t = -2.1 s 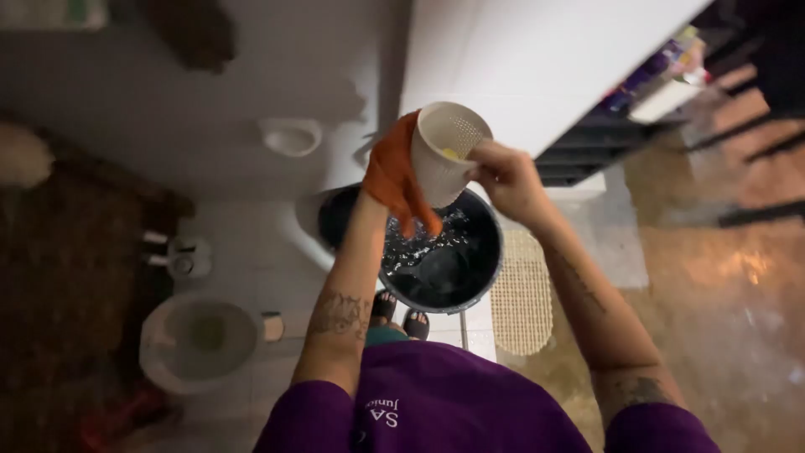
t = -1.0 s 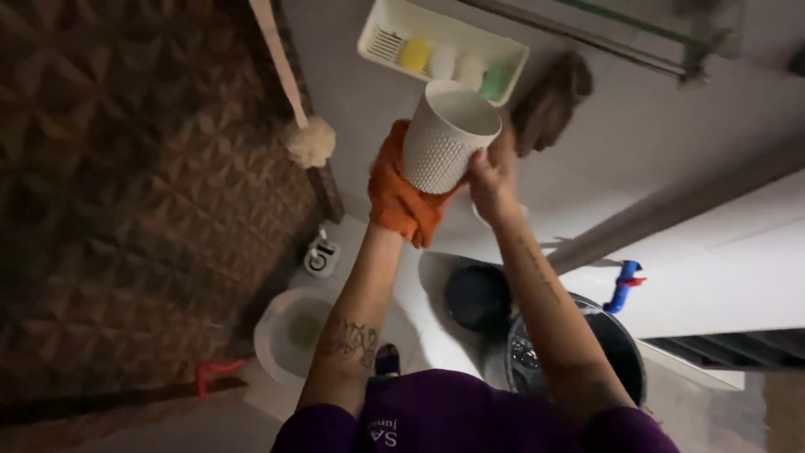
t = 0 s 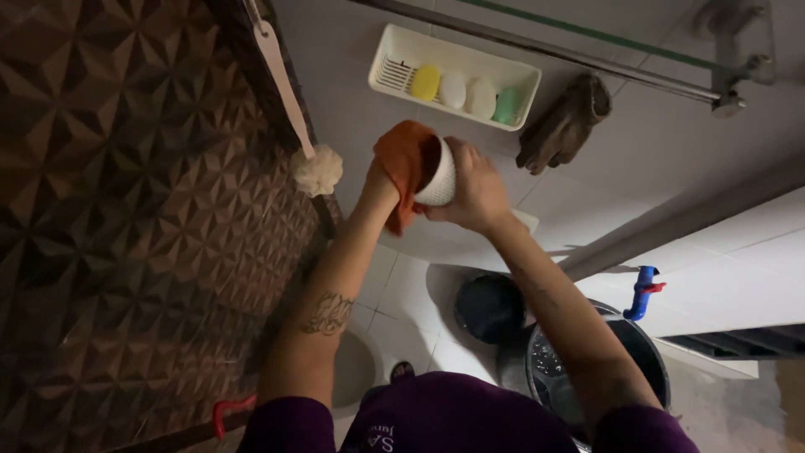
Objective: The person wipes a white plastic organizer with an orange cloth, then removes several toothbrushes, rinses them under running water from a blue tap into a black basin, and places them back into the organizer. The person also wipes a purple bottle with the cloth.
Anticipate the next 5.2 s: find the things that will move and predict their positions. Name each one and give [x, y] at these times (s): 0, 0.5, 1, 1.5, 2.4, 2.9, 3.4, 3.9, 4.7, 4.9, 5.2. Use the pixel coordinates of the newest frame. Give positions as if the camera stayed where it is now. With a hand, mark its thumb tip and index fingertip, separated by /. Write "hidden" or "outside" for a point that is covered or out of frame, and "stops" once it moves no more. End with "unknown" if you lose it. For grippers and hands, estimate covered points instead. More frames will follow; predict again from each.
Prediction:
white textured cup: [435, 171] [441, 88] outside outside outside hidden hidden hidden hidden hidden hidden
orange cloth: [405, 166] [358, 159] [367, 41] [372, 48] [538, 233] [591, 321] [601, 349] [619, 348] [604, 331] [593, 341] [604, 338]
white slotted plastic organizer: outside outside outside outside outside outside outside outside [765, 254] [771, 260] outside
bunch of colorful toothbrushes: hidden hidden hidden hidden hidden hidden hidden [793, 229] [793, 229] [793, 229] outside
left hand: [422, 144]/[427, 134] [406, 157]/[400, 146] [378, 59]/[368, 44] [369, 54]/[360, 43] [568, 238]/[568, 235] [629, 335]/[626, 336] [627, 354]/[623, 358] [642, 317]/[652, 339] [608, 322]/[615, 329] [591, 320]/[605, 329] [618, 322]/[627, 338]
right hand: [421, 213]/[446, 135] [425, 133]/[473, 54] outside outside [591, 203]/[589, 185] [601, 321]/[616, 311] [637, 355]/[638, 343] [657, 340]/[657, 330] [671, 279]/[710, 286] [678, 287]/[714, 295] [699, 309]/[739, 320]

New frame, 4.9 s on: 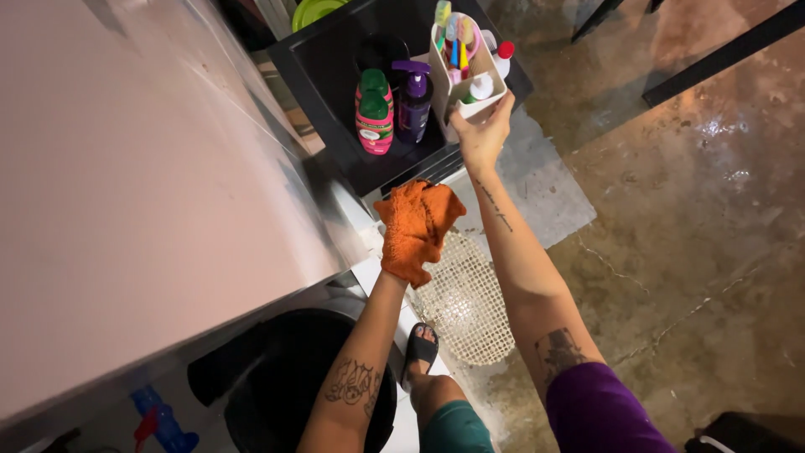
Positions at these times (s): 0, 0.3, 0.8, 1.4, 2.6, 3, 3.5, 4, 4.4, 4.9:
orange cloth: [418, 228] [421, 225] [382, 267] [312, 356] outside outside [124, 377] [86, 404] [49, 430] outside
white slotted plastic organizer: [465, 83] [488, 115] [403, 389] outside outside outside outside outside outside outside
bunch of colorful toothbrushes: [454, 38] [482, 66] [349, 273] outside outside outside outside outside outside outside
left hand: [401, 207]/[423, 203] [421, 199]/[445, 199] [435, 273]/[394, 205] [332, 346]/[309, 287] outside outside [87, 334]/[63, 315] [18, 395]/[68, 354] outside/[15, 382] outside
right hand: [452, 106]/[495, 83] [477, 137]/[527, 115] [485, 203]/[506, 157] [302, 315]/[278, 254] outside/[74, 361] outside/[65, 385] [116, 449]/[49, 351] [175, 382]/[117, 325] [120, 439]/[59, 358] [88, 452]/[11, 369]

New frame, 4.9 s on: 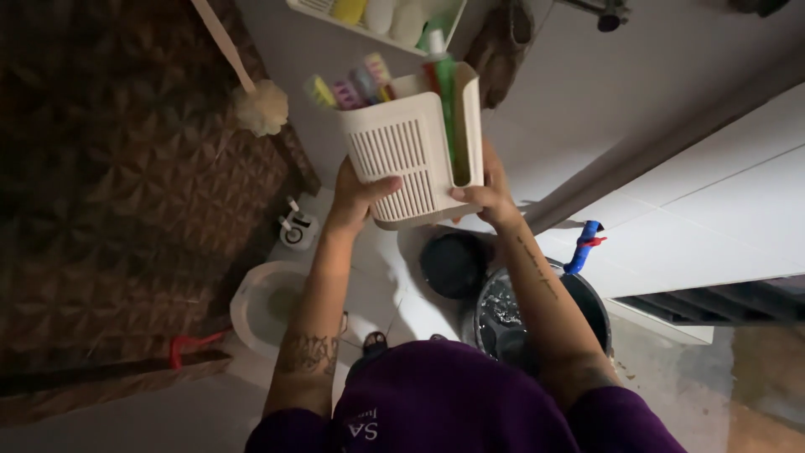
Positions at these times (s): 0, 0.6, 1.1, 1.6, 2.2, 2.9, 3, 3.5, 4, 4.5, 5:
orange cloth: [385, 162] [448, 132] [448, 150] [448, 179] [445, 207] [457, 123] [431, 141] [459, 123] [400, 220] [462, 150] [443, 141]
white slotted plastic organizer: [413, 154] [386, 152] [378, 147] [381, 140] [372, 147] [365, 124] [359, 121] [381, 124] [385, 115] [372, 149] [371, 157]
bunch of colorful toothbrushes: [353, 87] [330, 85] [316, 81] [316, 83] [303, 85] [287, 93] [280, 97] [288, 110] [298, 108] [299, 118] [301, 105]
left hand: [393, 184]/[389, 144] [380, 169]/[371, 138] [379, 169]/[367, 134] [370, 164]/[356, 131] [354, 174]/[340, 133] [379, 150]/[343, 119] [373, 145]/[330, 119] [384, 152]/[355, 125] [386, 150]/[359, 122] [370, 185]/[353, 144] [362, 191]/[354, 151]
right hand: [462, 193]/[459, 136] [463, 115]/[471, 72] [459, 128]/[466, 92] [458, 158]/[460, 132] [454, 141]/[428, 132] [418, 127]/[442, 93] [398, 159]/[429, 124] [481, 105]/[477, 77] [432, 149]/[408, 129] [466, 143]/[449, 140] [435, 52]/[404, 45]

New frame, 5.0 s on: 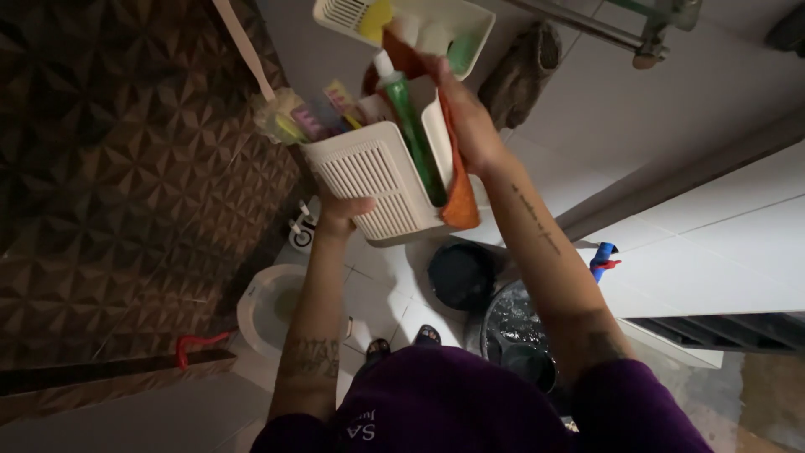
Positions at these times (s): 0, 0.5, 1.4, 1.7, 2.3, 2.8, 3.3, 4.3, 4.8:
orange cloth: [453, 157] [445, 222] [454, 249] [416, 256] [376, 178] [393, 188] [382, 148] [394, 143] [385, 184]
white slotted plastic organizer: [381, 170] [380, 156] [413, 173] [427, 166] [434, 165] [437, 155] [447, 163] [458, 162] [469, 145]
bunch of colorful toothbrushes: [314, 116] [304, 102] [347, 104] [366, 89] [395, 103] [408, 86] [416, 96] [428, 82] [456, 52]
left hand: [370, 202]/[364, 163] [359, 177]/[344, 143] [334, 171]/[367, 164] [357, 172]/[380, 170] [403, 178]/[401, 169] [423, 172]/[419, 168] [430, 169]/[422, 159] [405, 186]/[386, 171] [462, 167]/[439, 157]
right hand: [449, 70]/[419, 61] [453, 132]/[430, 126] [462, 184]/[446, 139] [471, 171]/[454, 135] [469, 178]/[478, 138] [452, 183]/[474, 147] [462, 198]/[490, 145] [466, 190]/[491, 143] [516, 164]/[512, 130]

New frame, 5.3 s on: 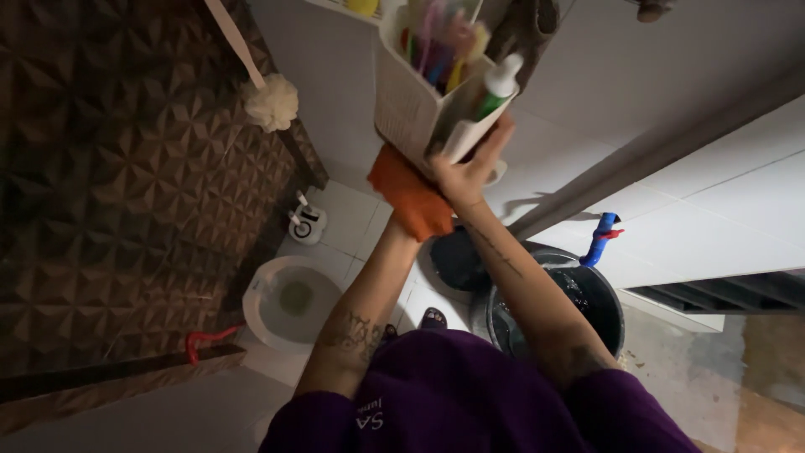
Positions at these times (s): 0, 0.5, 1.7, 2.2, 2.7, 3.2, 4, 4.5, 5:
orange cloth: [409, 191] [392, 183] outside outside outside outside outside outside [398, 159]
white slotted plastic organizer: [434, 101] [409, 98] outside outside outside outside outside outside hidden
bunch of colorful toothbrushes: [443, 44] [374, 63] hidden outside outside hidden hidden hidden hidden
left hand: [449, 158]/[431, 139] [414, 166]/[407, 158] outside outside outside outside outside outside [461, 87]/[449, 103]
right hand: [439, 148]/[494, 105] [409, 157]/[465, 102] outside outside outside outside unknown

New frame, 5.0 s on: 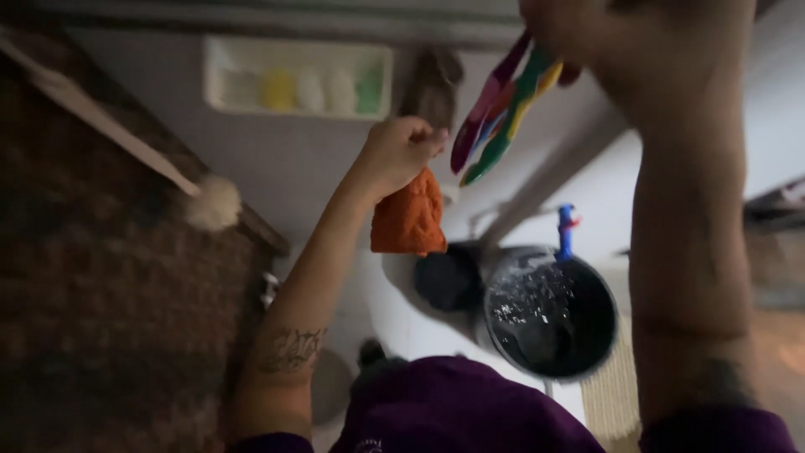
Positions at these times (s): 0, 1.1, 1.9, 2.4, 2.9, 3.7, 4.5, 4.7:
orange cloth: [409, 216] [472, 310] [466, 282] [512, 257] stops
bunch of colorful toothbrushes: hidden [525, 336] [494, 337] [485, 329] [485, 310] [489, 304] [484, 297] [494, 301]
left hand: [445, 135]/[437, 150] [442, 305]/[443, 301] [440, 315]/[438, 294] [487, 349]/[488, 338] [497, 318]/[497, 311] [481, 319]/[482, 304] [493, 305]/[492, 301] [494, 315]/[492, 310]

